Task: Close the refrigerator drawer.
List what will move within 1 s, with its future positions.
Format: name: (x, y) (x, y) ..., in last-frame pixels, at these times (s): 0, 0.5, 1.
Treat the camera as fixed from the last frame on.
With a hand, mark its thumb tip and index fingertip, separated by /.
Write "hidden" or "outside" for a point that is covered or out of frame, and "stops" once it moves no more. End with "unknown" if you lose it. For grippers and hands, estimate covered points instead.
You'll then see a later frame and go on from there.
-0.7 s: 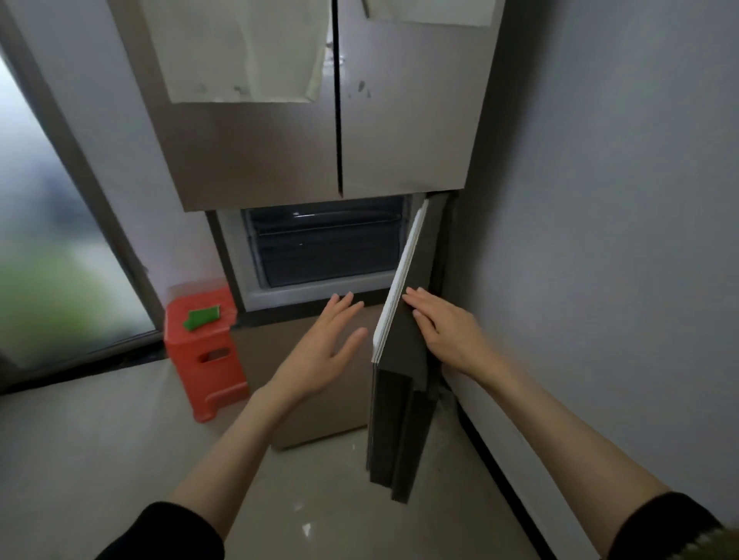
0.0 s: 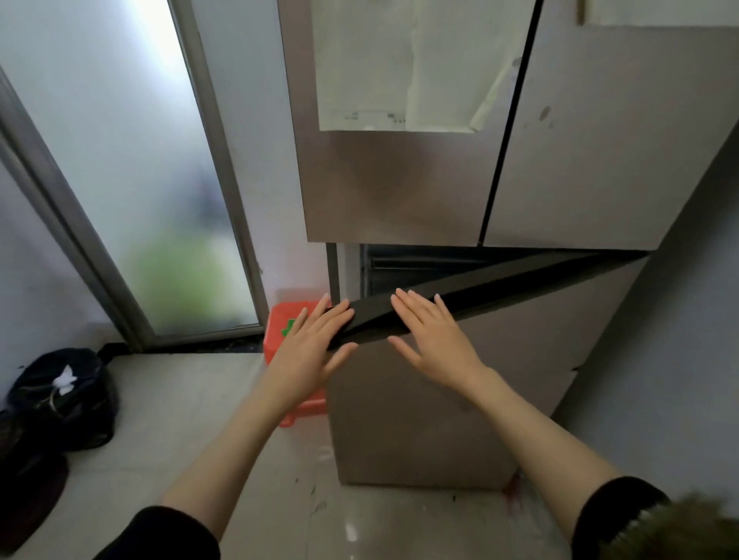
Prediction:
brown refrigerator compartment door: (468, 341) (455, 304) (444, 288)
left hand: (356, 343)/(354, 303) (328, 281)/(331, 256) (309, 267)/(330, 219)
right hand: (390, 335)/(393, 292) (387, 289)/(378, 238) (390, 270)/(384, 220)

